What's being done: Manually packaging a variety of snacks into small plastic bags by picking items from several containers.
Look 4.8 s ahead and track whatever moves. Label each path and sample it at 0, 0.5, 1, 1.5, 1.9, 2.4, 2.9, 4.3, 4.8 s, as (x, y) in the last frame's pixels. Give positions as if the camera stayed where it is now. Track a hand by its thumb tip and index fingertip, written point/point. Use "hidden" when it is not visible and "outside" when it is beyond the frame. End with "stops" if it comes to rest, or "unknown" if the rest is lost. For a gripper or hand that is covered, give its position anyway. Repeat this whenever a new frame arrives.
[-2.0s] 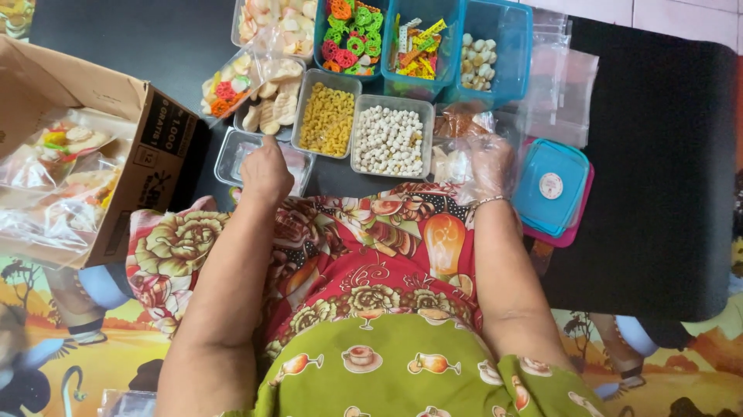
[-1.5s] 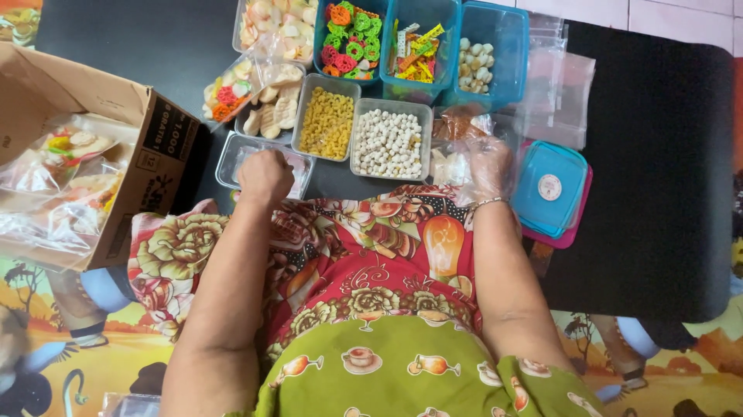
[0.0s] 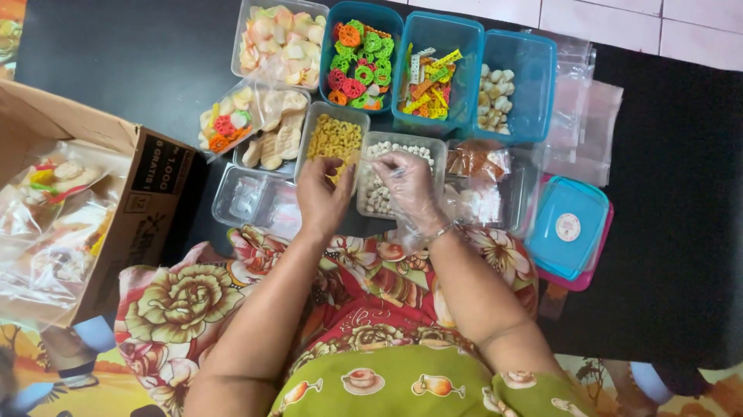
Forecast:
small clear plastic bag: (359, 162) (350, 159) (351, 161) (355, 166) (355, 164) (355, 160) (354, 162) (362, 176) (369, 188)
left hand: (352, 170)/(340, 166) (356, 167)/(358, 169) (353, 173)/(357, 170) (363, 170)/(359, 174) (363, 170)/(353, 170) (360, 171)/(356, 166) (354, 174)/(356, 171) (360, 180)/(359, 182) (361, 186)/(361, 186)
right hand: (371, 162)/(372, 158) (354, 179)/(356, 171) (355, 174)/(360, 167) (358, 181)/(356, 177) (362, 180)/(357, 180) (361, 179)/(355, 170) (360, 177)/(354, 169) (366, 183)/(363, 178) (374, 175)/(371, 176)

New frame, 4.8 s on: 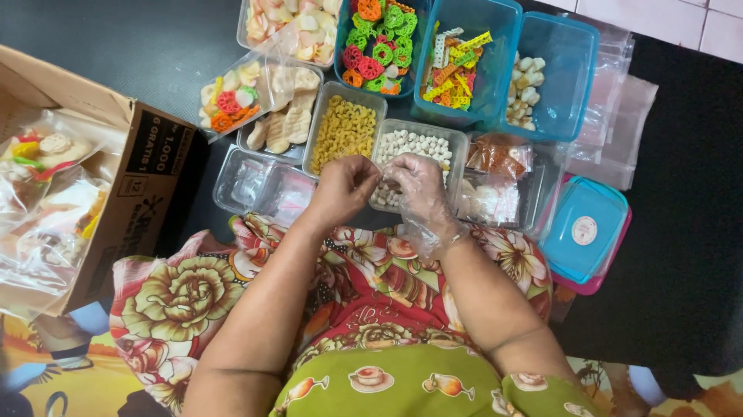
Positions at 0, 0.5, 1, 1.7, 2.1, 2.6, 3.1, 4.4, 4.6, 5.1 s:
left hand: (375, 183)/(375, 182) (372, 171)/(372, 177) (375, 176)/(364, 185) (374, 171)/(370, 185) (376, 171)/(366, 178) (379, 181)/(367, 144) (391, 199)/(372, 181) (385, 179)/(376, 197) (395, 203)/(380, 173) (381, 193)/(373, 185)
right hand: (388, 170)/(385, 170) (369, 177)/(370, 175) (381, 175)/(373, 174) (374, 166)/(378, 182) (381, 168)/(377, 171) (385, 167)/(380, 166) (386, 184)/(384, 171) (395, 169)/(406, 182) (384, 179)/(392, 186) (373, 195)/(368, 188)

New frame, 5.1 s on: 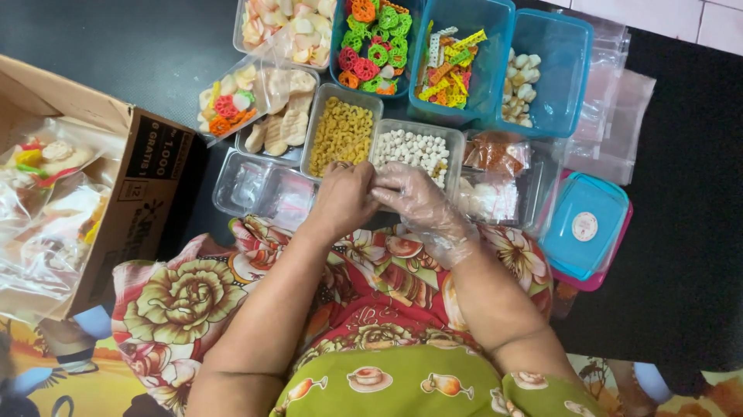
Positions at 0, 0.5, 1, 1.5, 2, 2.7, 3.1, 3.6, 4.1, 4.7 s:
small clear plastic bag: (375, 185) (374, 185) (372, 184) (308, 135) (306, 130) (310, 126) (310, 127) (315, 132) (337, 135) (348, 140)
left hand: (378, 196)/(369, 187) (378, 191)/(364, 184) (372, 193)/(363, 181) (324, 128)/(309, 132) (321, 122)/(306, 129) (326, 124)/(311, 129) (325, 122)/(311, 127) (332, 131)/(315, 138) (345, 138)/(333, 141) (357, 148)/(344, 140)
right hand: (369, 197)/(364, 190) (371, 194)/(372, 196) (368, 191)/(369, 182) (361, 159)/(358, 142) (332, 159)/(326, 134) (338, 93)/(345, 100) (339, 141)/(342, 137) (334, 119)/(341, 135) (354, 128)/(351, 113) (358, 128)/(334, 121)

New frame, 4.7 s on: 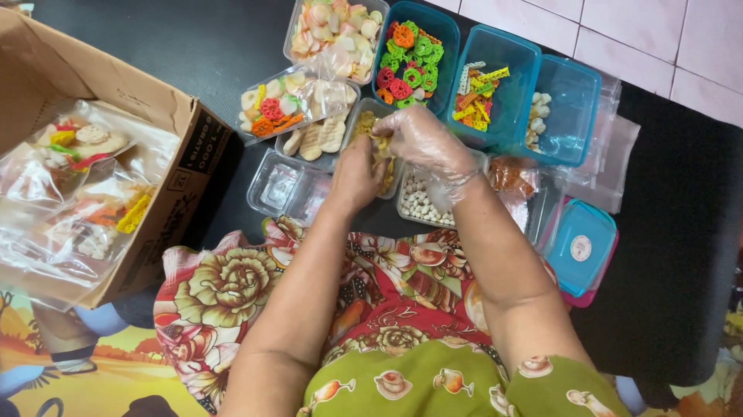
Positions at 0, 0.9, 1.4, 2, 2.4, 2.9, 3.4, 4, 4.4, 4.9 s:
small clear plastic bag: (377, 154) (361, 146) (368, 148) (378, 150) (379, 151) (374, 155) (372, 153) (373, 149) (381, 153) (383, 154)
pinch of yellow macaroni: (380, 141) (362, 145) (376, 141) (379, 143) (378, 146) hidden hidden hidden (381, 154) (382, 156)
left hand: (385, 162)/(372, 154) (376, 145)/(358, 138) (371, 152)/(362, 144) (382, 163)/(369, 153) (383, 165)/(370, 154) (380, 159)/(369, 150) (375, 163)/(368, 140) (378, 166)/(371, 139) (398, 169)/(387, 142) (391, 168)/(392, 153)
right hand: (391, 144)/(369, 135) (366, 156)/(359, 169) (381, 151)/(378, 138) (388, 145)/(371, 137) (381, 142)/(371, 134) (375, 151)/(371, 148) (371, 163)/(367, 149) (374, 164)/(373, 156) (385, 153)/(389, 144) (392, 163)/(394, 152)

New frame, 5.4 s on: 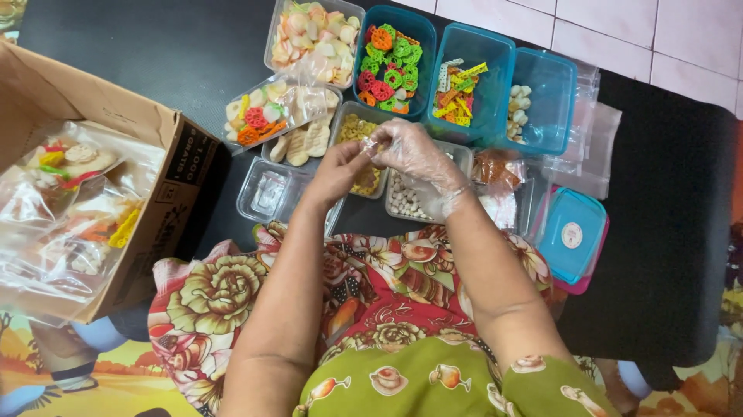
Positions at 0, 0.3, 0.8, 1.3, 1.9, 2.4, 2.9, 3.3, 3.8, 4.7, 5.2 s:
small clear plastic bag: (367, 152) (365, 155) (363, 151) (363, 154) (364, 155) (368, 155) (365, 150) (364, 158) (366, 160) (376, 159) (383, 169)
pinch of yellow macaroni: (366, 156) (364, 158) (365, 152) (364, 155) (365, 160) (368, 160) (363, 150) (362, 158) (365, 164) (374, 167) (378, 175)
left hand: (373, 153)/(376, 159) (371, 155)/(368, 154) (369, 158)/(360, 154) (367, 154)/(363, 149) (369, 150)/(372, 149) (370, 152)/(368, 145) (371, 154)/(363, 140) (372, 167)/(364, 142) (373, 173)/(365, 139) (373, 159)/(376, 154) (379, 155)/(367, 131)
right hand: (369, 165)/(368, 148) (370, 163)/(375, 149) (376, 152)/(373, 140) (379, 151)/(372, 141) (370, 164)/(366, 152) (376, 157)/(372, 146) (375, 157)/(374, 147) (371, 155)/(377, 156) (379, 167)/(382, 164) (376, 162)/(379, 146) (386, 167)/(385, 159)

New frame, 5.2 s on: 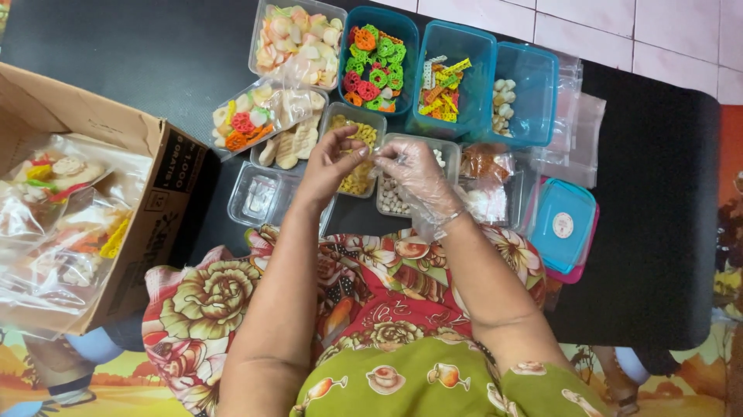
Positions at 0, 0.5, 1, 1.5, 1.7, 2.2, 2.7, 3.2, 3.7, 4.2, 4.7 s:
small clear plastic bag: (373, 166) (380, 181) (371, 174) (370, 173) (369, 174) (370, 176) (368, 179) (370, 176) (369, 176) (371, 175) (378, 170)
pinch of yellow macaroni: (368, 171) (381, 189) (365, 183) (364, 181) (365, 183) (366, 185) (367, 188) (365, 186) (366, 187) (368, 185) (378, 173)
left hand: (368, 151)/(356, 129) (367, 153)/(361, 141) (372, 169)/(368, 161) (368, 166)/(367, 161) (367, 168)/(366, 163) (372, 169)/(371, 167) (368, 166)/(369, 166) (375, 168)/(374, 168) (370, 168)/(370, 168) (373, 174)/(372, 163) (376, 188)/(376, 173)
right hand: (376, 163)/(375, 155) (379, 174)/(381, 170) (381, 170)/(382, 166) (380, 167)/(381, 159) (377, 169)/(379, 162) (379, 169)/(383, 167) (377, 172)/(379, 168) (380, 171)/(378, 165) (378, 171)/(381, 163) stops

